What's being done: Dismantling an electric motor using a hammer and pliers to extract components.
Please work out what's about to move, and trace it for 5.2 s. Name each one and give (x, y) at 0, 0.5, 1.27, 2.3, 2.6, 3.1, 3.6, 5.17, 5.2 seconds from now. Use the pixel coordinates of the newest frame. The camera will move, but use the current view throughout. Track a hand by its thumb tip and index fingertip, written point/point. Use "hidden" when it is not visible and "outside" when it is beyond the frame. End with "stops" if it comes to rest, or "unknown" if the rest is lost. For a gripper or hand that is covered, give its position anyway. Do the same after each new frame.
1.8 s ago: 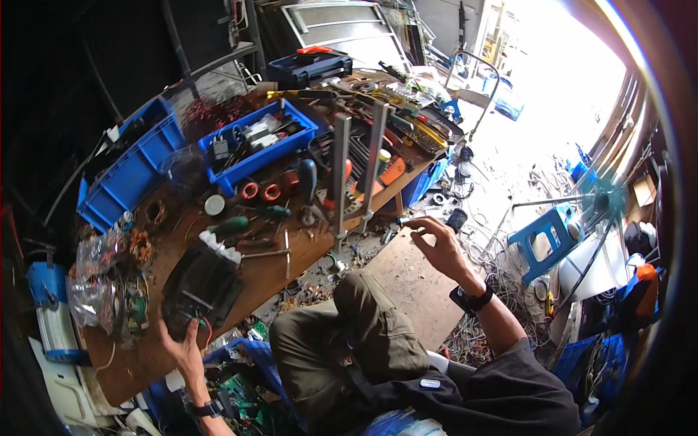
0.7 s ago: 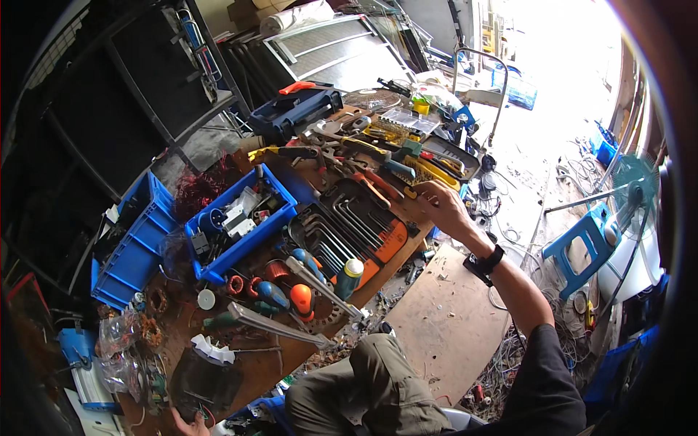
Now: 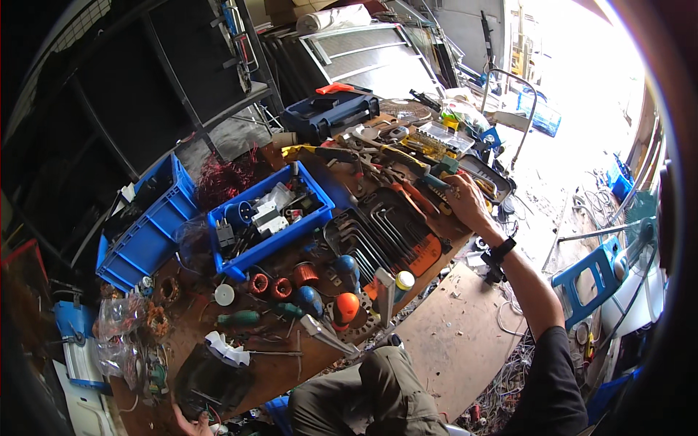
yellow claw hammer with black grip: (312, 150) (312, 150) (318, 149) (453, 215) (254, 400) (226, 397) (233, 392) stops
left hand: (205, 413)/(174, 395) (204, 412)/(174, 394) (209, 412)/(183, 395) (218, 393)/(185, 373) (215, 405)/(179, 388) (219, 409)/(186, 386) (218, 410)/(184, 385) (221, 403)/(188, 382) (221, 404)/(188, 382)
right hand: (450, 192)/(448, 180) (393, 164)/(397, 156) (345, 157)/(355, 150) (503, 332)/(487, 289) outside/(317, 429) outside/(274, 425) (274, 435)/(277, 422) stops

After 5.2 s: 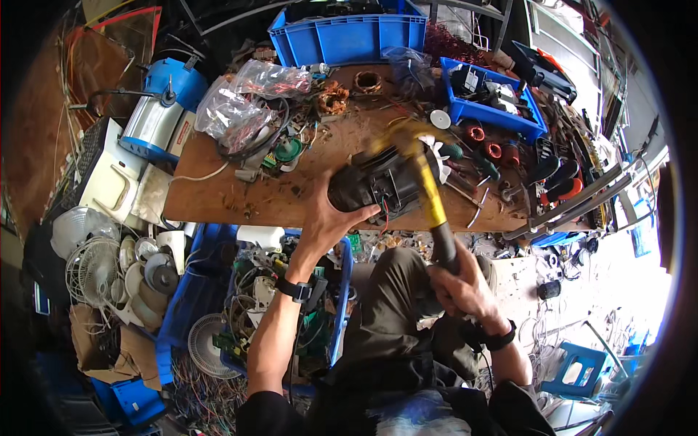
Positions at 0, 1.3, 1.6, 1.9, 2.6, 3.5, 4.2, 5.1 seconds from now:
yellow claw hammer with black grip: (431, 198) (405, 209) (446, 203) (444, 213) (432, 226) (415, 230) (428, 221) (458, 256)
left hand: (375, 208)/(344, 170) (374, 211)/(341, 173) (371, 218)/(337, 169) (361, 222)/(329, 170) (365, 221)/(331, 176) (368, 216)/(338, 169) (365, 215)/(341, 170) (370, 211)/(346, 168)
right hand: (429, 269)/(433, 249) (425, 281)/(427, 254) (444, 272)/(455, 244) (446, 274)/(449, 258) (418, 289)/(431, 272) (392, 264)/(403, 270) (397, 263)/(406, 275) (420, 262)/(422, 269)

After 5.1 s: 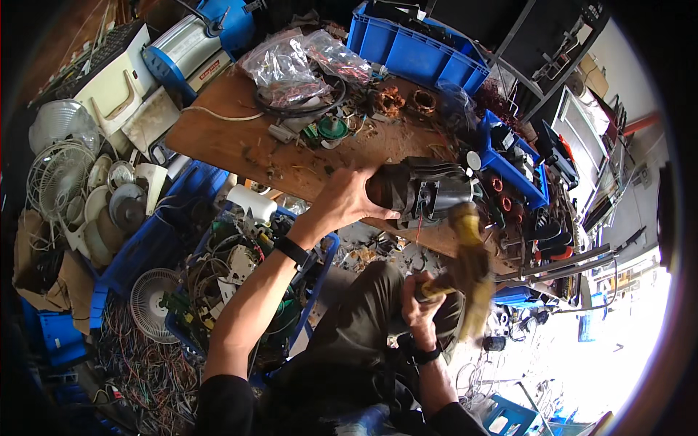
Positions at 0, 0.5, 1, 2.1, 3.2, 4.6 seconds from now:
yellow claw hammer with black grip: (449, 282) (467, 267) (445, 249) (442, 255) (476, 236) (434, 219)
right hand: (412, 279)/(413, 286) (409, 277)/(412, 285) (399, 274)/(402, 281) (414, 291)/(419, 301) (466, 268)/(451, 277) (451, 247)/(428, 272)

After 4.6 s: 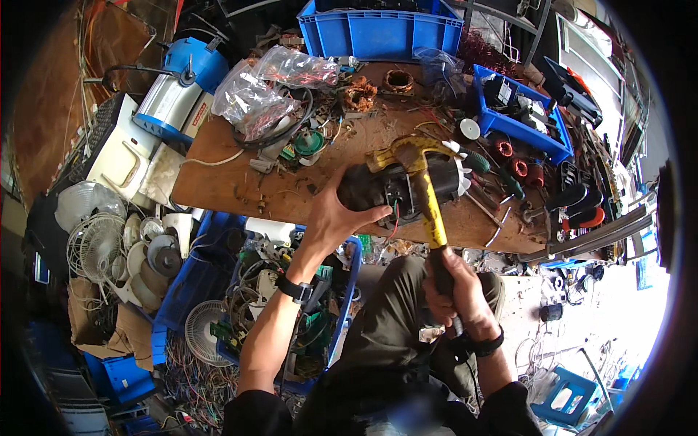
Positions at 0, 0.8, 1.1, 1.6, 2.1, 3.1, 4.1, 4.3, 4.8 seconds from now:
yellow claw hammer with black grip: (430, 215) (440, 210) (468, 218) (469, 228) (470, 229) (475, 226) (473, 228) (473, 228) (468, 232)
left hand: (391, 209)/(366, 172) (389, 210)/(360, 168) (383, 213)/(354, 169) (352, 212)/(342, 178) stops
right hand: (453, 244)/(434, 273) (457, 240)/(441, 270) (482, 244)/(462, 272) (482, 256)/(459, 281) (482, 257)/(458, 281) (486, 255)/(464, 279) (487, 255)/(464, 281) (486, 255)/(463, 281) (483, 258)/(458, 284)

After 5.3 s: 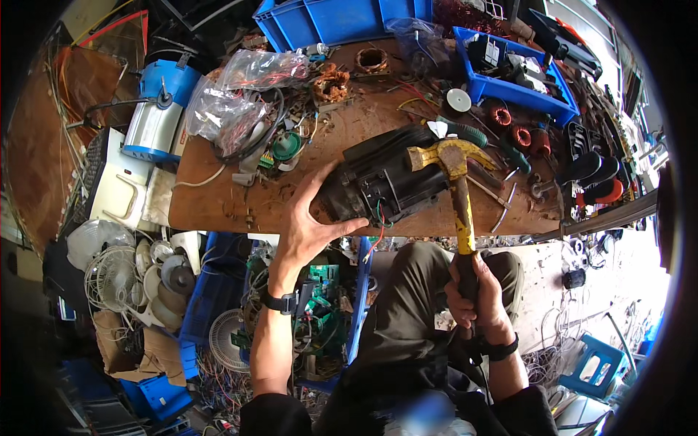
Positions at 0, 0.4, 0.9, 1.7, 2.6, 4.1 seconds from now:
yellow claw hammer with black grip: (462, 223) (461, 223) (466, 219) (472, 217) (489, 207) (498, 207)
left hand: (363, 223)/(332, 161) (361, 221)/(337, 163) (366, 218)/(342, 163) (344, 219)/(325, 180) (338, 217)/(325, 189) (345, 215)/(331, 194)
right hand: (482, 251)/(459, 282) (478, 252)/(457, 281) (483, 248)/(460, 277) (490, 244)/(466, 275) (508, 240)/(485, 269) (514, 244)/(490, 271)

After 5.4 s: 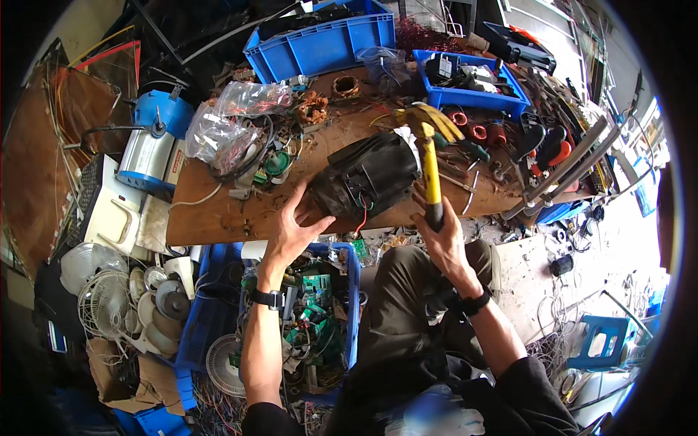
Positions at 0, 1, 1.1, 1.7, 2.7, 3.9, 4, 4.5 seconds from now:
black electric motor: (364, 177) (349, 183) (349, 183) (348, 182) (367, 117) (332, 106) stops
yellow claw hammer with black grip: (431, 171) (378, 157) (380, 155) (409, 149) (433, 151) stops
left hand: (332, 221)/(312, 177) (339, 252)/(334, 211) (340, 249)/(337, 208) (342, 228)/(362, 213) (362, 148)/(378, 87) (338, 101)/(316, 71) (338, 99)/(316, 72) (339, 87)/(315, 69)
right hand: (416, 217)/(427, 211) (387, 201)/(393, 188) (388, 201)/(395, 188) (418, 195)/(424, 183) (428, 193)/(433, 189) stops

